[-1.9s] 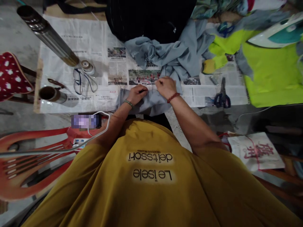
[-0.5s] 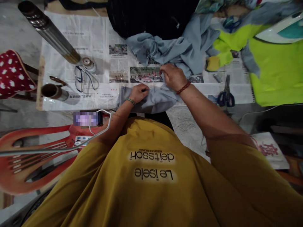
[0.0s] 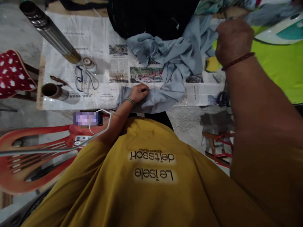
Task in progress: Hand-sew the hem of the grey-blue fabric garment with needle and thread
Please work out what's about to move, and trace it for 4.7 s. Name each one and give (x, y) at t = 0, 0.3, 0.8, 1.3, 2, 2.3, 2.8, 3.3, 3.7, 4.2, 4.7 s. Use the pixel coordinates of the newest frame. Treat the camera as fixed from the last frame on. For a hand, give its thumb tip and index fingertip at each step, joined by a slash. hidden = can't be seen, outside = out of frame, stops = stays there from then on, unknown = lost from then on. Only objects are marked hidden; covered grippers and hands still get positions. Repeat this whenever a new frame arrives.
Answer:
sewing needle with thread: (218, 28) (232, 22) (152, 81) (152, 85) (151, 87) (151, 84) (151, 86) (150, 86) (152, 93) (150, 89) (150, 89)
right hand: (218, 34)/(214, 30) (232, 23)/(229, 20) (156, 83)/(151, 84) (154, 86)/(151, 89) (147, 82)/(151, 82) (148, 83)/(152, 85) (151, 86)/(150, 88) (151, 82)/(151, 84) (153, 93)/(152, 93) (150, 91)/(149, 91) (150, 89)/(148, 92)

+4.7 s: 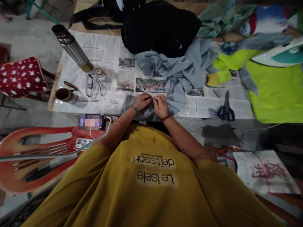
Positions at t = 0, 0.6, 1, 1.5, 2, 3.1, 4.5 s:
sewing needle with thread: (153, 98) (154, 97) (156, 95) (165, 88) (184, 74) (177, 93) (159, 103)
right hand: (153, 99)/(151, 101) (154, 94)/(154, 95) (153, 94)/(155, 96) (165, 82)/(164, 86) (187, 74)/(184, 75) (180, 89)/(178, 90) (159, 104)/(156, 105)

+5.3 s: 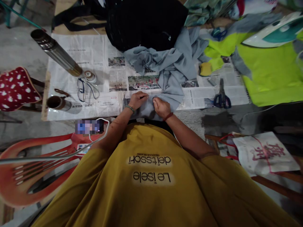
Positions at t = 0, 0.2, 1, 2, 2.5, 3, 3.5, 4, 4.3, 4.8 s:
grey-blue fabric garment: (169, 74) (169, 75) (168, 75) (169, 74) (168, 74) (168, 73) (168, 73) (167, 71) (165, 65) (166, 75)
sewing needle with thread: (153, 99) (152, 99) (150, 96) (158, 91) (150, 93) (150, 93) (151, 92) (155, 83) (153, 74) (194, 41)
right hand: (152, 100)/(151, 102) (152, 100)/(151, 102) (150, 98)/(148, 99) (156, 91)/(155, 94) (149, 93)/(149, 94) (149, 91)/(151, 94) (150, 90)/(150, 91) (155, 78)/(155, 79) (154, 73)/(154, 72) (198, 42)/(191, 41)

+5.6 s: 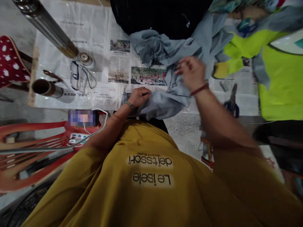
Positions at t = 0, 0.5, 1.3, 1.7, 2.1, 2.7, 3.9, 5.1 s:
grey-blue fabric garment: (173, 71) (181, 69) (178, 69) (178, 69) (178, 69) (179, 70) (180, 68) (177, 69)
sewing needle with thread: (179, 64) (167, 85) (171, 86) (171, 87) (171, 87) (171, 87) (173, 86) (173, 88)
left hand: (150, 95)/(151, 95) (142, 101)/(145, 96) (125, 90)/(129, 86) (118, 98)/(120, 97) (124, 98)/(126, 97) (125, 95)/(127, 94) (127, 87)/(131, 83) (153, 94)/(156, 94)
right hand: (184, 65)/(178, 64) (169, 88)/(164, 86) (171, 86)/(168, 86) (171, 86)/(168, 86) (171, 86)/(167, 86) (171, 86)/(167, 86) (175, 86)/(171, 85) (177, 86)/(173, 86)

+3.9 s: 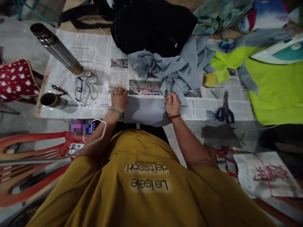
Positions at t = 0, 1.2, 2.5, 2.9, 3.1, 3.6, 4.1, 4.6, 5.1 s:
sewing needle with thread: (168, 95) (168, 97) (156, 101) (154, 100) (155, 99) (156, 98) (153, 99) (151, 97) (152, 108)
left hand: (125, 97)/(129, 94) (150, 103)/(152, 103) (149, 103)/(152, 104) (149, 104)/(152, 104) (150, 103)/(152, 105) (151, 104)/(152, 105) (150, 102)/(152, 104) (149, 101)/(150, 103) (148, 101)/(148, 103)
right hand: (169, 95)/(166, 94) (171, 95)/(168, 95) (158, 103)/(155, 102) (156, 103)/(152, 102) (155, 98)/(153, 94) (154, 95)/(157, 99) (152, 95)/(153, 101) (150, 97)/(152, 102) (154, 108)/(153, 109)

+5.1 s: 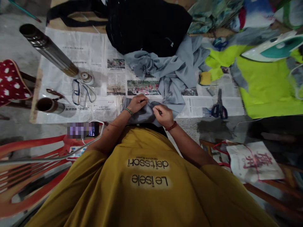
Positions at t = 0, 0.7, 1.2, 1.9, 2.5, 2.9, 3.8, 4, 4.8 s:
sewing needle with thread: (152, 108) (149, 101) (150, 98) (168, 84) (216, 85) (186, 93) (147, 104) stops
right hand: (154, 108)/(153, 109) (148, 102)/(146, 103) (150, 98)/(149, 101) (167, 78)/(165, 81) (217, 83)/(220, 83) unknown

